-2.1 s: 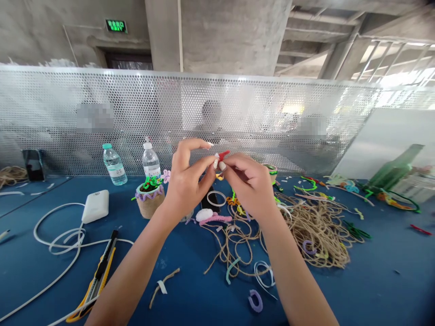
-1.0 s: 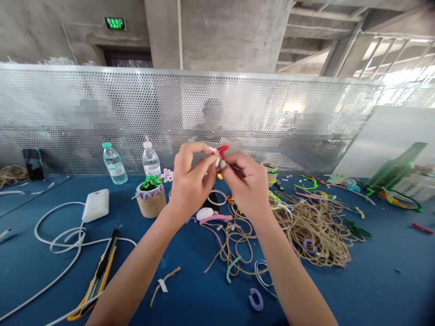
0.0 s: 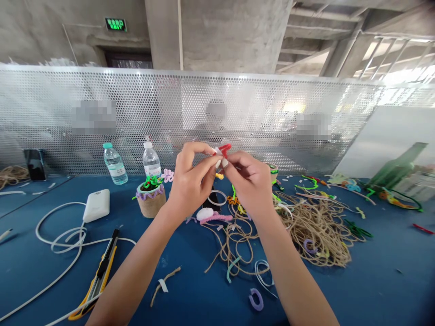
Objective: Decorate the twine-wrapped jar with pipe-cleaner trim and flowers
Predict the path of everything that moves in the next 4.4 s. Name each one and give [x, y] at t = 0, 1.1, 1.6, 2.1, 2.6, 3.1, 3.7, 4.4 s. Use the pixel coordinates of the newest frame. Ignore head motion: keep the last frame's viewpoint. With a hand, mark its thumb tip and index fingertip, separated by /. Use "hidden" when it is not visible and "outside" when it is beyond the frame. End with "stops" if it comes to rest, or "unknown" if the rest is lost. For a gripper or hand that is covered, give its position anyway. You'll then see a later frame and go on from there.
red pipe-cleaner heart: [225, 149] [224, 151] [226, 153] [222, 152] [223, 153] [245, 158] [267, 152] [259, 146]
left hand: [216, 163]/[226, 159] [214, 163]/[223, 158] [214, 164]/[223, 159] [211, 161]/[221, 158] [213, 163]/[221, 158] [237, 162]/[241, 160] [258, 159]/[262, 155] [251, 154]/[256, 153]
right hand: [223, 162]/[221, 169] [223, 162]/[218, 169] [222, 162]/[217, 169] [223, 163]/[215, 169] [221, 162]/[216, 168] [244, 166]/[242, 176] [263, 159]/[259, 169] [256, 158]/[253, 163]

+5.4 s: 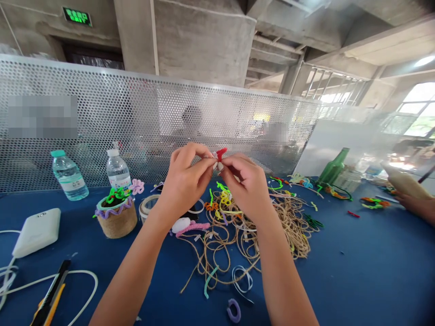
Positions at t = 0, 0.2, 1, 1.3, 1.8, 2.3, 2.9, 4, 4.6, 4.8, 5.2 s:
red pipe-cleaner heart: [221, 155] [222, 155] [224, 156] [223, 155] [223, 156] [224, 156] [228, 163] [223, 160] [216, 156] stops
left hand: [212, 165]/[219, 164] [212, 164]/[219, 165] [213, 164]/[220, 164] [213, 164]/[220, 164] [213, 165]/[220, 165] [214, 167]/[223, 166] [218, 170]/[223, 175] [213, 169]/[222, 170] [213, 166]/[218, 169] [213, 167]/[217, 170] [210, 166]/[215, 168]
right hand: [222, 167]/[218, 173] [222, 167]/[219, 174] [222, 166]/[220, 174] [223, 167]/[221, 175] [222, 167]/[219, 175] [225, 168]/[221, 175] [228, 177]/[229, 186] [221, 170]/[219, 179] [220, 172]/[221, 180] [219, 172]/[221, 180] [216, 169]/[215, 176]

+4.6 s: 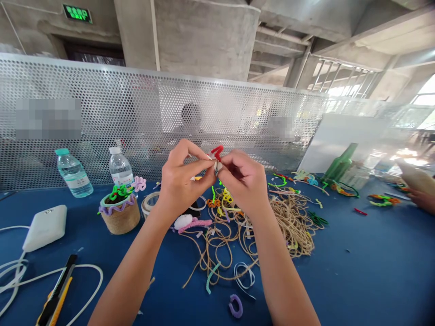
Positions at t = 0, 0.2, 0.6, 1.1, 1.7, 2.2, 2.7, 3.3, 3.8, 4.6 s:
red pipe-cleaner heart: [217, 152] [217, 153] [216, 154] [214, 152] [213, 151] [225, 155] [225, 161] [220, 167] [222, 157] [218, 159]
left hand: [213, 163]/[219, 166] [214, 164]/[218, 166] [211, 162]/[216, 164] [210, 162]/[217, 166] [208, 161]/[215, 163] [173, 144]/[171, 143] [179, 163]/[177, 162] [212, 166]/[219, 143] [210, 167]/[204, 134] [215, 166]/[206, 141]
right hand: [221, 168]/[222, 177] [220, 169]/[222, 177] [216, 166]/[216, 173] [216, 166]/[217, 174] [217, 167]/[216, 172] [234, 161]/[234, 167] [235, 167]/[235, 172] [226, 168]/[228, 177] [231, 164]/[232, 170] [226, 166]/[224, 172]

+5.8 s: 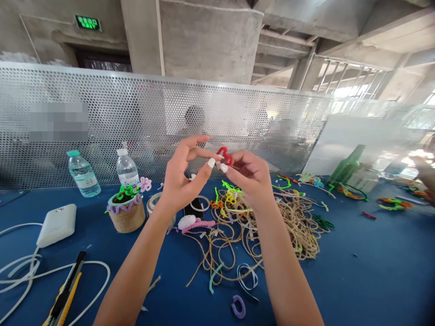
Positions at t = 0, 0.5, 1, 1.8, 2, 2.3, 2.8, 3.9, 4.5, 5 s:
red pipe-cleaner heart: [225, 157] [233, 153] [234, 153] [232, 157] [230, 158] [225, 163] [222, 169] [218, 156] [230, 151] [229, 155]
small white tape piece: hidden hidden hidden [225, 161] [224, 160] [220, 167] [217, 176] [213, 159] [225, 154] [224, 158]
left hand: [215, 163]/[212, 141] [221, 170]/[224, 140] [221, 171]/[222, 139] [216, 169]/[217, 126] [217, 169]/[214, 123] [223, 172]/[206, 120] [222, 170]/[203, 137] [208, 155]/[198, 143] [217, 165]/[228, 160] [216, 166]/[225, 164]
right hand: [222, 167]/[228, 169] [225, 162]/[234, 164] [227, 163]/[240, 168] [224, 167]/[239, 173] [223, 167]/[240, 173] [224, 174]/[240, 177] [219, 181]/[234, 180] [218, 164]/[220, 172] [225, 162]/[224, 168] [222, 165]/[225, 172]

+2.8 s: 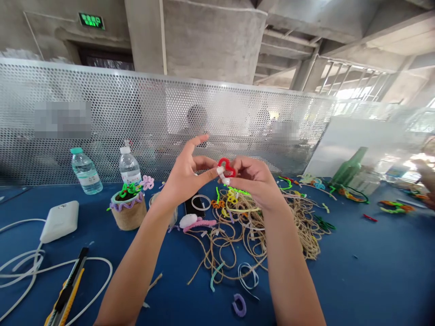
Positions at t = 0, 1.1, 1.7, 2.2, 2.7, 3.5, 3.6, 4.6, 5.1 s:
red pipe-cleaner heart: [227, 168] [223, 155] [235, 151] [234, 154] [231, 158] [235, 154] stops
small white tape piece: [222, 175] [218, 158] [230, 153] [230, 157] hidden hidden hidden hidden hidden
left hand: [228, 169]/[208, 136] [214, 154]/[203, 142] [222, 164]/[233, 159] [221, 165]/[230, 163] [221, 161]/[224, 161] [221, 163]/[229, 159] [222, 163]/[229, 158] stops
right hand: [224, 180]/[238, 179] [224, 163]/[225, 171] [231, 161]/[229, 168] [227, 164]/[230, 171] [226, 163]/[230, 174] [228, 161]/[228, 169] [228, 162]/[229, 171] [231, 162]/[238, 167] [230, 161]/[238, 166]

